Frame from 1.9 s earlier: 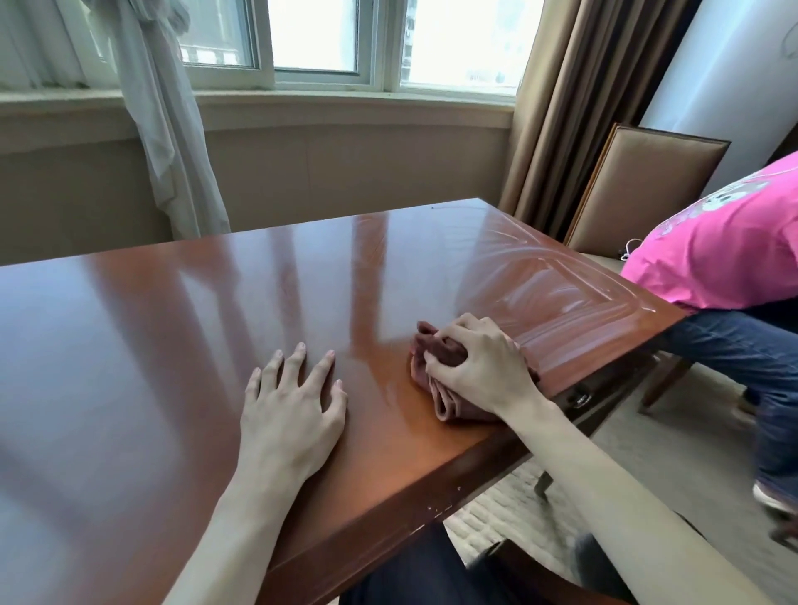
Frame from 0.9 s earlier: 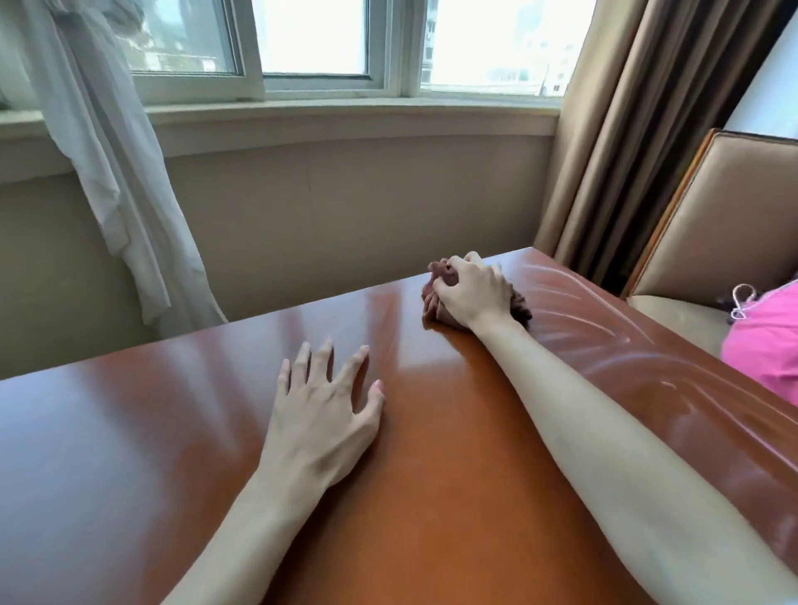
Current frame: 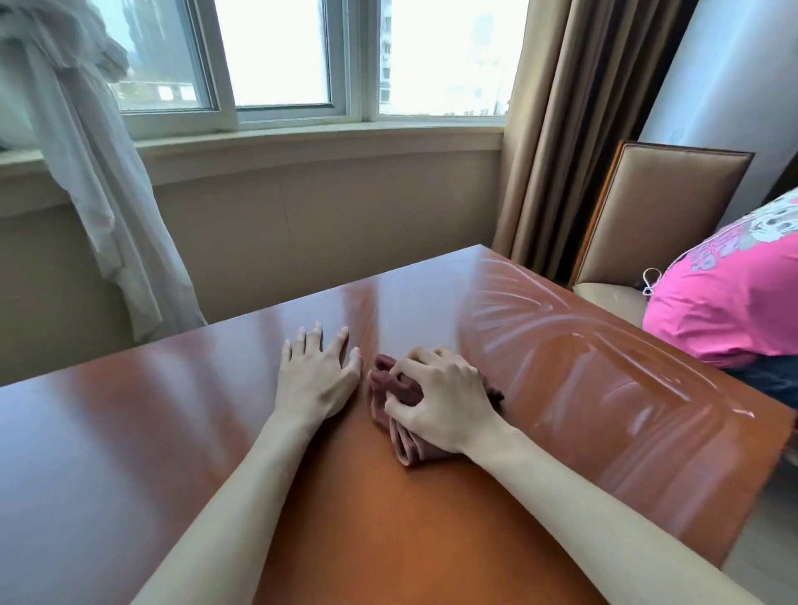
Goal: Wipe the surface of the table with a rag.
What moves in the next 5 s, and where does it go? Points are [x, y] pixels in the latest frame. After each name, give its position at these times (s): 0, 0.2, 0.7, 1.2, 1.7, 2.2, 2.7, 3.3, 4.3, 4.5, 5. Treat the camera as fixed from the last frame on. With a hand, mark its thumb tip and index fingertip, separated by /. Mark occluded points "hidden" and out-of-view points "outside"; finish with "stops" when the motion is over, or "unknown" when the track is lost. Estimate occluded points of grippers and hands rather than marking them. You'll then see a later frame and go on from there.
brown rag: [426, 407] [405, 342] [416, 288] [453, 439] [358, 301] [416, 339] [437, 350] [431, 310] [420, 276] [428, 320] [445, 373]
right hand: [390, 396]/[395, 384] [365, 331]/[376, 325] [388, 280]/[397, 279] [413, 429]/[419, 415] [326, 294]/[334, 289] [384, 329]/[389, 321] [401, 338]/[412, 331] [404, 289]/[421, 299] [391, 266]/[401, 271] [396, 309]/[408, 311] [405, 360]/[417, 354]

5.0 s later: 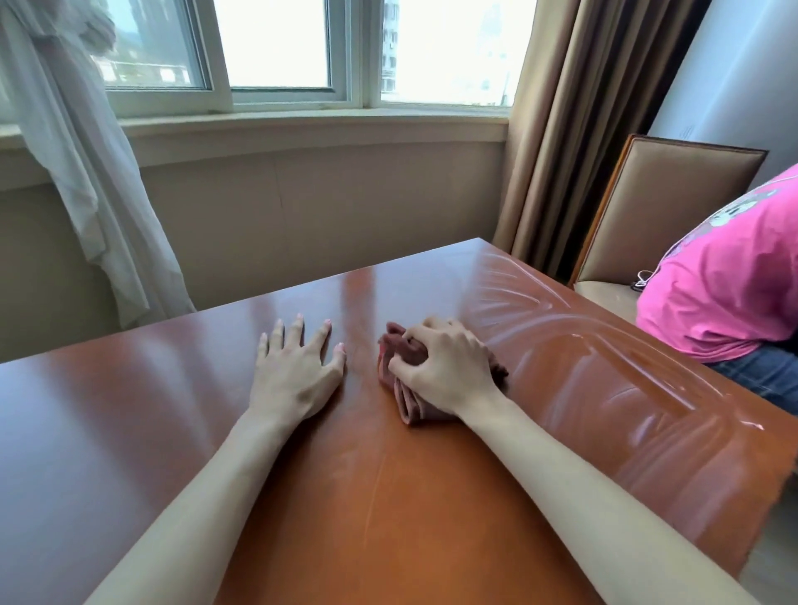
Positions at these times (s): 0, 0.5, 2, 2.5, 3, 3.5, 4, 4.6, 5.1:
brown rag: [434, 373] [419, 286] [445, 419] [375, 291] [420, 317] [446, 360] [428, 281] [463, 422] [426, 263]
left hand: [338, 346]/[325, 318] [342, 343]/[329, 314] [358, 344]/[346, 317] [359, 343]/[349, 313] [358, 342]/[346, 315] [357, 346]/[347, 318] [355, 338]/[347, 314] [389, 359]/[373, 331] [385, 351]/[372, 318]
right hand: [391, 357]/[405, 351] [387, 273]/[398, 273] [404, 407]/[414, 396] [337, 281]/[348, 277] [387, 307]/[399, 306] [403, 347]/[416, 341] [398, 269]/[407, 268] [418, 407]/[427, 390] [397, 254]/[406, 254]

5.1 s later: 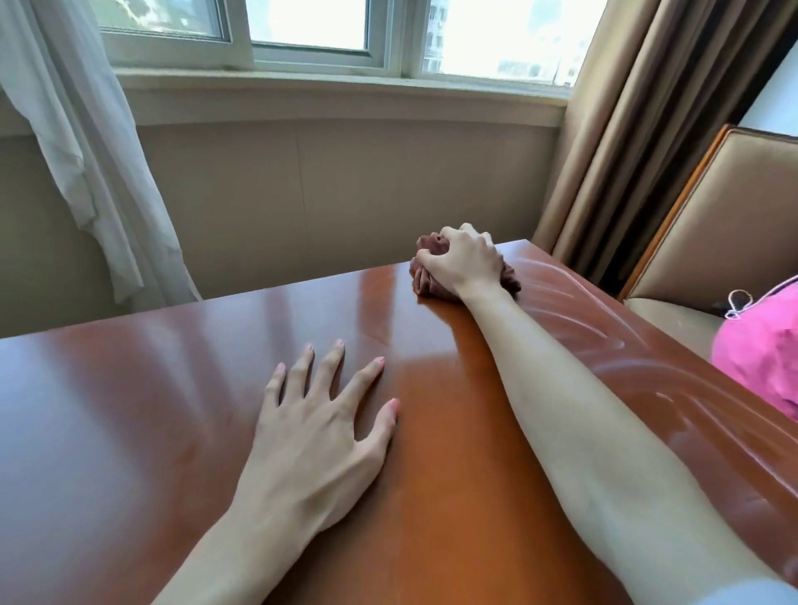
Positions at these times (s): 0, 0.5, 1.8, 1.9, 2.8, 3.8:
brown rag: [459, 268] outside outside outside [469, 452] outside
left hand: [390, 402]/[378, 345] [389, 409]/[376, 360] [389, 412]/[378, 364] [389, 413]/[377, 362] [368, 404]/[365, 368] outside
right hand: [422, 254]/[434, 253] [439, 604]/[455, 555] outside outside/[487, 591] [408, 436]/[429, 420] outside

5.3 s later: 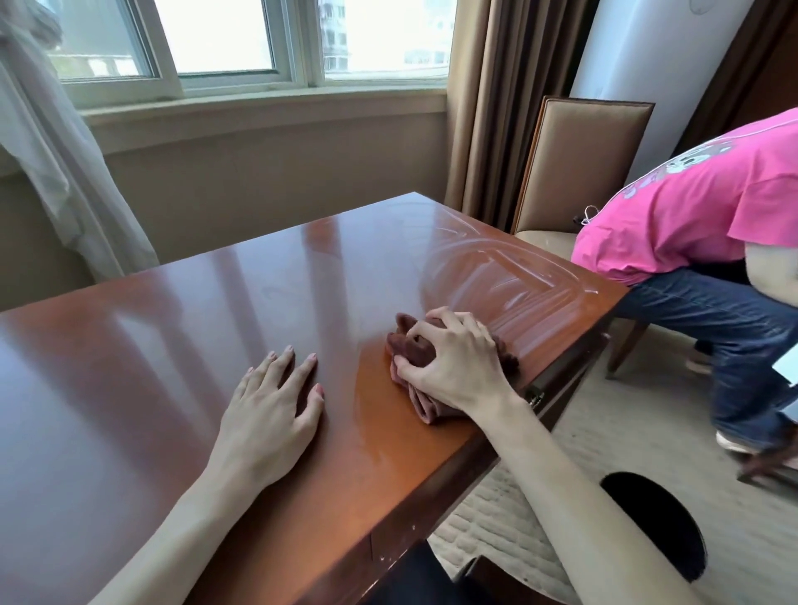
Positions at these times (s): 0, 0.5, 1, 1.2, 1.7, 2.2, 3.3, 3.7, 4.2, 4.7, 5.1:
brown rag: [444, 368] [443, 381] [406, 302] [382, 245] [379, 241] [368, 274] [400, 298] [377, 214] [393, 266] [390, 256] [374, 211]
left hand: [316, 387]/[312, 350] [316, 385]/[312, 349] [328, 293]/[319, 276] [325, 267]/[312, 253] [325, 268]/[311, 253] [325, 269]/[311, 254] [324, 271]/[310, 257] [324, 265]/[312, 249] stops
right hand: [396, 359]/[408, 345] [406, 369]/[409, 346] [372, 293]/[381, 289] [354, 237]/[363, 237] [351, 232]/[367, 236] [334, 262]/[345, 263] [367, 286]/[376, 286] [351, 205]/[361, 209] [362, 256]/[373, 258] [358, 245]/[369, 246] [348, 203]/[359, 208]

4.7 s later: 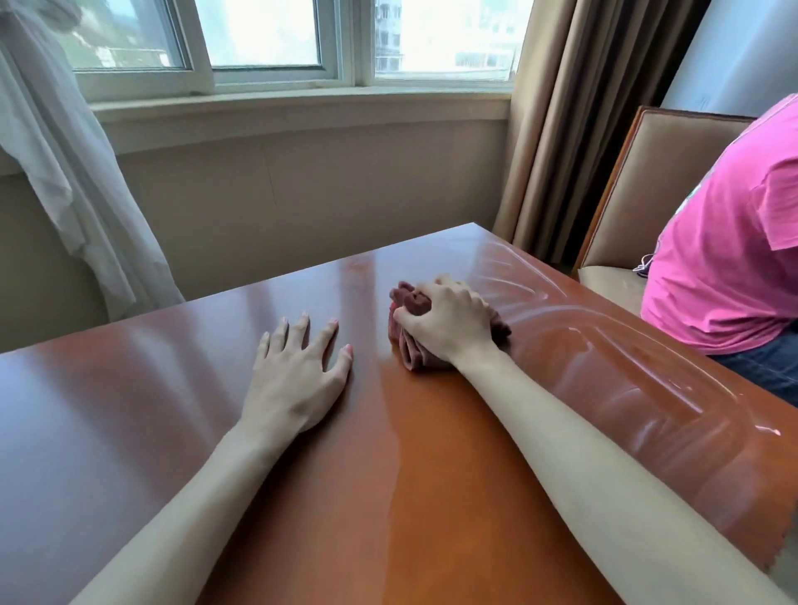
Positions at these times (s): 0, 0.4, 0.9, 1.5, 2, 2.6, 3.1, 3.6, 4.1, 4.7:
brown rag: [441, 328] [421, 250] [474, 444] [430, 246] [453, 351] [434, 260] [447, 322] [448, 306] [449, 275] [473, 321]
left hand: [347, 347]/[334, 317] [346, 342]/[333, 310] [356, 339]/[339, 334] [371, 323]/[361, 292] [370, 325]/[359, 297] [371, 321]/[360, 293] [371, 326]/[360, 298] [370, 328]/[360, 300] [371, 323]/[360, 297] [394, 313]/[382, 287]
right hand: [398, 311]/[413, 310] [389, 239]/[402, 244] [429, 428]/[439, 414] [399, 231]/[412, 236] [412, 335]/[426, 334] [401, 246]/[416, 253] [407, 304]/[424, 307] [408, 291]/[427, 295] [415, 261]/[429, 266] [432, 303]/[453, 305]

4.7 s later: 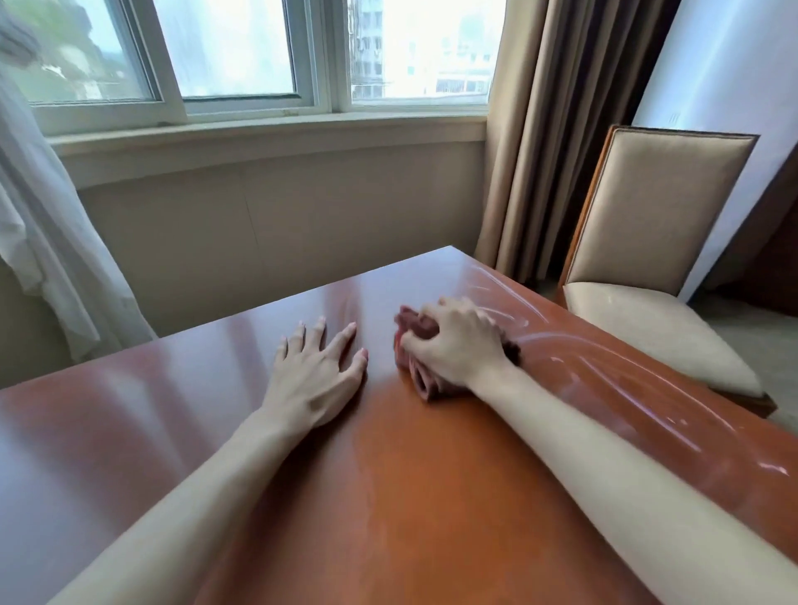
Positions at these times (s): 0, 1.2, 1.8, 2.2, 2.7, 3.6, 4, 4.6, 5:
brown rag: [449, 354] [458, 316] [449, 333] [459, 365] [445, 264] [458, 295] [449, 276] [465, 361] [453, 257]
right hand: [404, 337]/[427, 338] [417, 300]/[437, 305] [410, 317]/[426, 320] [414, 347]/[431, 347] [414, 251]/[427, 253] [421, 279]/[434, 281] [416, 262]/[428, 266] [421, 344]/[435, 342] [423, 245]/[435, 247]

